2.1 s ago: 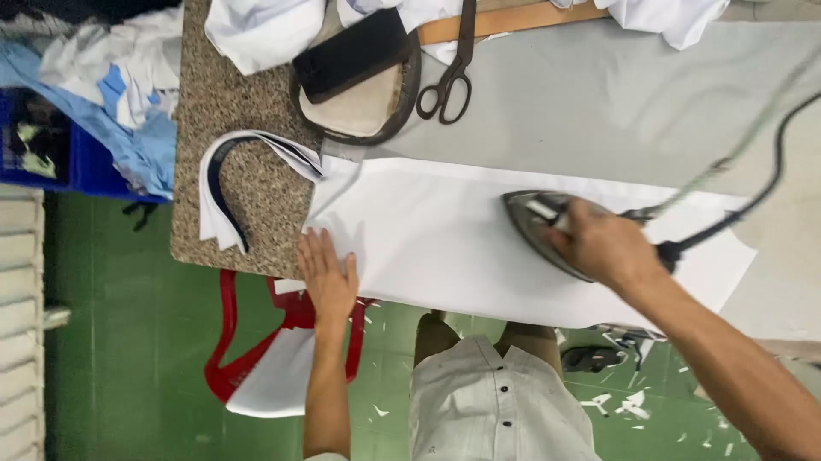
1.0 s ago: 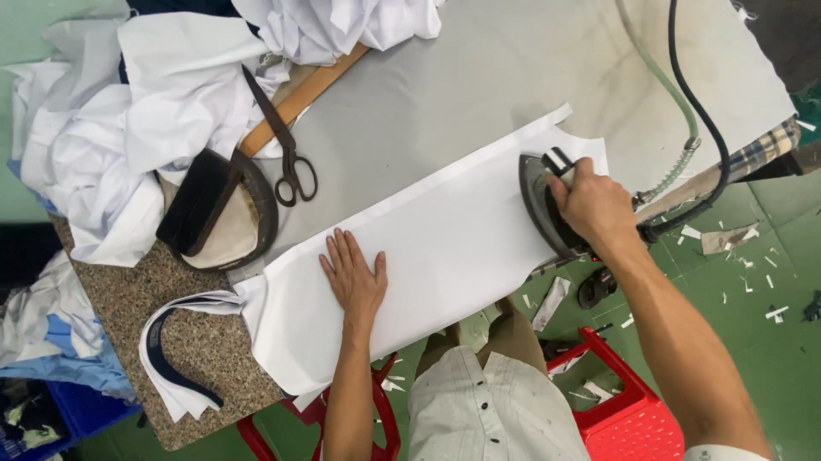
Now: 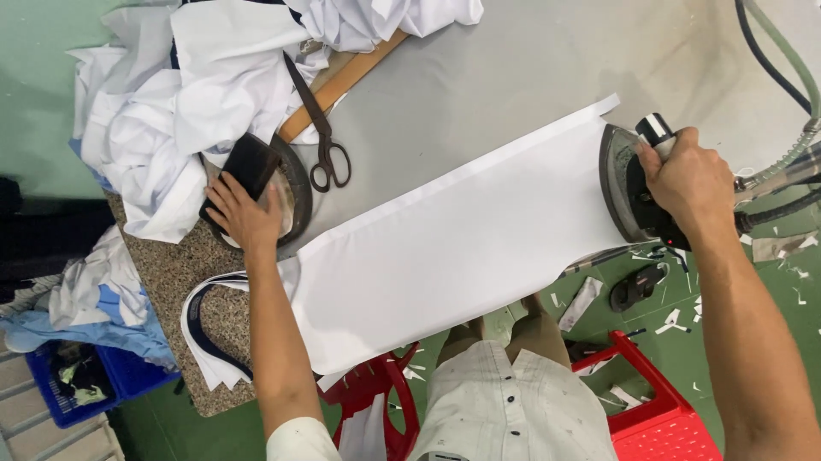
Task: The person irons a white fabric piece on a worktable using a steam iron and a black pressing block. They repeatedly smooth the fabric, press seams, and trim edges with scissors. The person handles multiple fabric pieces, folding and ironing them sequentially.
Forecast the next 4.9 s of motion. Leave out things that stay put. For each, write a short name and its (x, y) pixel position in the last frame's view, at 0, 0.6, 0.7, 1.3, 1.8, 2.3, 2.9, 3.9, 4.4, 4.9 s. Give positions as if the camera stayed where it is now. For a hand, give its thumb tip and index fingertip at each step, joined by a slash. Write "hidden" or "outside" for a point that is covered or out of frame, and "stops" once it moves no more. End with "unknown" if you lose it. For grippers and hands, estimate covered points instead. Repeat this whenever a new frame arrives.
steam iron: (648, 186) (666, 163) (670, 151) (697, 27) (697, 16) (701, 42) stops
black pressing block: (241, 182) (334, 186) (415, 213) (604, 137) (399, 117) stops
large dark scissors: (321, 131) (321, 131) (321, 131) (321, 131) (321, 131) (321, 131) (343, 136) (620, 332) (592, 316) (576, 299)
white fabric shirt panel: (455, 241) (455, 241) (455, 241) (455, 241) (455, 241) (455, 241) (463, 237) (427, 229) stops
left hand: (269, 184)/(222, 174) (351, 205)/(313, 176) (435, 232)/(416, 198) (628, 150)/(622, 117) (424, 131)/(421, 98) (397, 241)/(363, 226) (402, 211)/(381, 195) (552, 250)/(538, 223) (547, 231)/(549, 232) (545, 236)/(549, 232)
right hand: (641, 144)/(680, 159) (668, 108)/(702, 125) (671, 96)/(705, 113) outside (716, 57)/outside (361, 165)/(347, 152) (356, 174)/(370, 136) (631, 357)/(626, 371) (591, 341)/(578, 341) (573, 324)/(564, 324)

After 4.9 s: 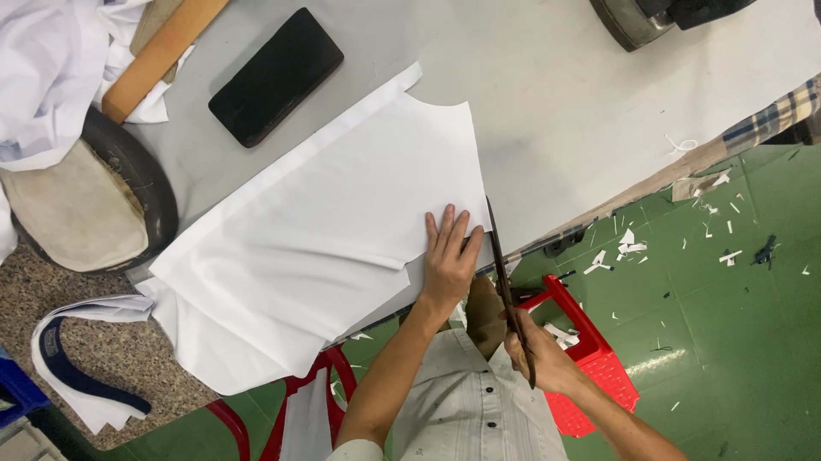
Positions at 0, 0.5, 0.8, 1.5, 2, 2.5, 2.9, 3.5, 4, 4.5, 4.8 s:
large dark scissors: (509, 301) (510, 298) (505, 275) (501, 259) (500, 255) (495, 233) (502, 225) (497, 225) (495, 226) (492, 210) (505, 78)
right hand: (505, 331)/(498, 322) (507, 327)/(500, 327) (502, 308)/(498, 311) (496, 287)/(496, 299) (492, 283)/(495, 299) (487, 261)/(491, 274) (503, 260)/(503, 272) (495, 261)/(497, 272) (492, 262)/(493, 274) (487, 240)/(490, 256) (489, 143)/(519, 113)

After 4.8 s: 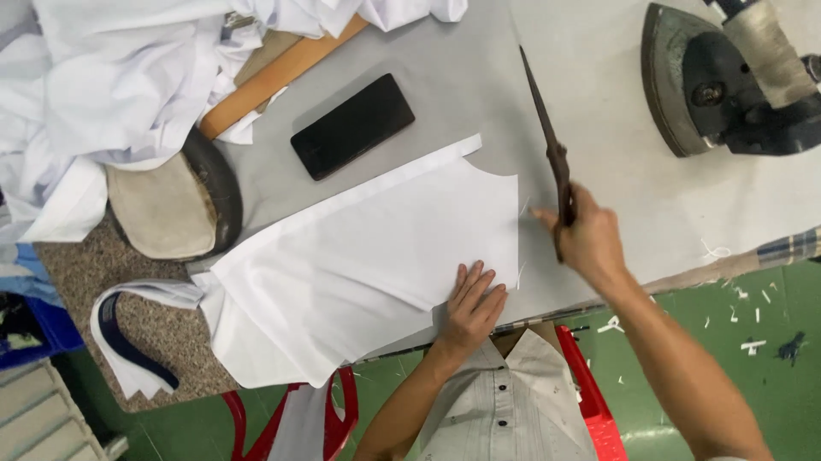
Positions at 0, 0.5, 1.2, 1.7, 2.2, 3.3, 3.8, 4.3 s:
black pressing block: (351, 125) (351, 125) (351, 125) (351, 125) (351, 125) (351, 125) (354, 130) (601, 250)
large dark scissors: (555, 160) (503, 52) (518, 62) stops
white fabric shirt panel: (368, 262) (368, 262) (538, 265) (425, 283) (415, 284) (539, 264) (493, 253) (493, 253)
left hand: (503, 290)/(506, 286) (553, 293)/(502, 259) (379, 331)/(342, 322) (272, 326)/(229, 328) (317, 295)/(277, 287) (358, 288)/(318, 269) (386, 152)/(369, 108) (625, 265)/(629, 227)
right hand: (530, 218)/(562, 194) (519, 108)/(511, 67) (692, 290)/(713, 241) (541, 316)/(541, 277) (522, 305)/(515, 267) (569, 307)/(560, 268) (816, 122)/(816, 67) (698, 52)/(711, 33)

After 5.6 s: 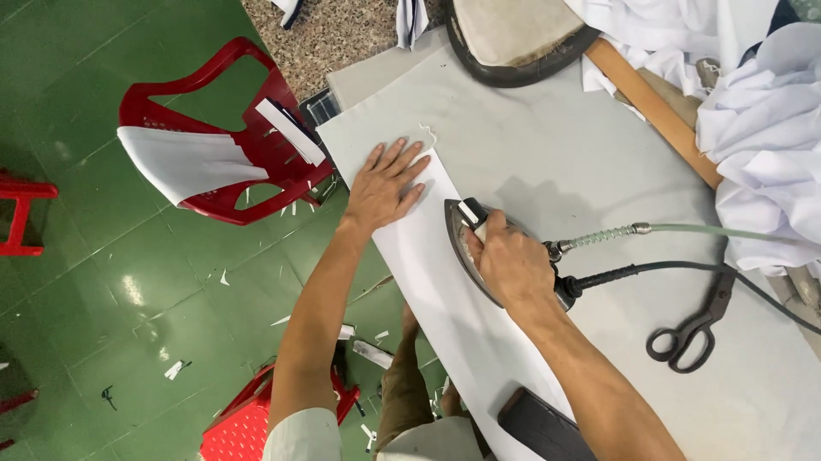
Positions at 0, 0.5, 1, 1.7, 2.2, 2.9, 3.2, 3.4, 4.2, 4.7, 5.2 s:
steam iron: (500, 254) (507, 277) (462, 200) (447, 204) (410, 176) (413, 171) (427, 141) (491, 116) (504, 249) (537, 338) (606, 450)
black pressing block: (545, 428) (545, 428) (545, 428) (545, 428) (545, 428) (539, 414) (502, 289) (448, 211) (417, 146) (432, 198) (508, 311)
left hand: (424, 186)/(431, 159) (420, 181)/(432, 161) (378, 166)/(360, 135) (349, 164)/(336, 135) (313, 185)/(303, 168) (561, 436)/(587, 437) (528, 297)/(526, 296) (439, 223)/(451, 204) (418, 174)/(425, 142) (412, 220)/(463, 197) (494, 337)/(544, 328)
right hand: (467, 234)/(496, 233) (478, 265)/(500, 243) (425, 180)/(453, 176) (411, 195)/(435, 180) (362, 175)/(384, 158) (358, 169)/(388, 151) (380, 135)/(400, 116) (449, 77)/(483, 72) (466, 232)/(481, 207) (507, 329)/(531, 327) (581, 444)/(605, 436)

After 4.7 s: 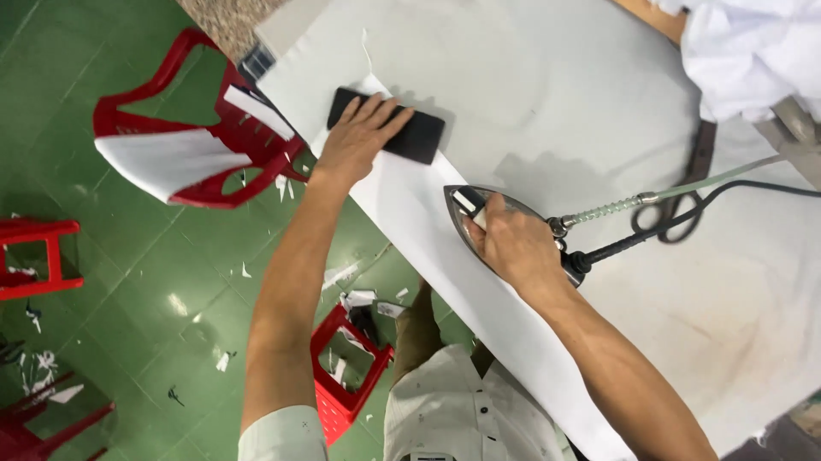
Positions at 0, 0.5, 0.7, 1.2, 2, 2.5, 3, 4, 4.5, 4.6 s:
steam iron: (507, 233) (602, 334) (619, 350) (610, 339) (667, 372) (703, 356) (592, 243) (567, 191) (564, 186) (555, 184)
black pressing block: (386, 125) (488, 224) (493, 232) (444, 188) (529, 276) (499, 208) (524, 51) (525, 51) (382, 66) (375, 73)
left hand: (368, 150)/(411, 113) (470, 245)/(518, 226) (477, 253)/(524, 235) (427, 211)/(471, 183) (510, 291)/(556, 277) (478, 220)/(525, 199) (499, 111)/(517, 77) (501, 78)/(543, 42) (393, 93)/(394, 54) (383, 98)/(384, 60)
right hand: (469, 226)/(495, 221) (564, 323)/(590, 313) (580, 340)/(607, 329) (574, 336)/(596, 326) (632, 355)/(662, 358) (681, 341)/(715, 335) (563, 228)/(593, 221) (540, 172)/(573, 169) (543, 170)/(565, 153) (534, 165)/(557, 144)

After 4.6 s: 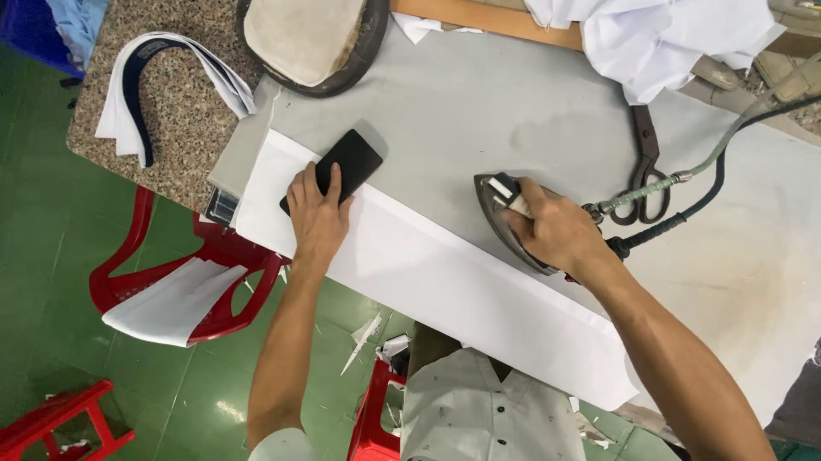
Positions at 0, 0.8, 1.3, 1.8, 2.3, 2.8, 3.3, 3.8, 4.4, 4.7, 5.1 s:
steam iron: (534, 224) (511, 281) (583, 318) (593, 325) (588, 324) (646, 355) (651, 350) (613, 338) (650, 362) (658, 360) (688, 350)
black pressing block: (333, 175) (328, 187) (328, 187) (328, 187) (328, 187) (328, 187) (328, 187) (412, 218) (504, 273) (502, 272) (561, 309)
left hand: (349, 194)/(338, 166) (639, 364)/(599, 325) (689, 393)/(644, 347) (691, 394)/(650, 349) (690, 395)/(649, 350) outside (391, 230)/(370, 203) (413, 249)/(435, 218) (509, 303)/(532, 279) (502, 299)/(531, 277) (555, 334)/(590, 312)
right hand: (508, 216)/(520, 186) (472, 278)/(491, 264) (550, 317)/(569, 304) (559, 328)/(582, 311) (552, 322)/(575, 307) (606, 349)/(638, 337) (612, 351)/(631, 332) (576, 332)/(599, 316) (667, 329)/(685, 357) (677, 331)/(695, 358) (710, 318)/(731, 341)

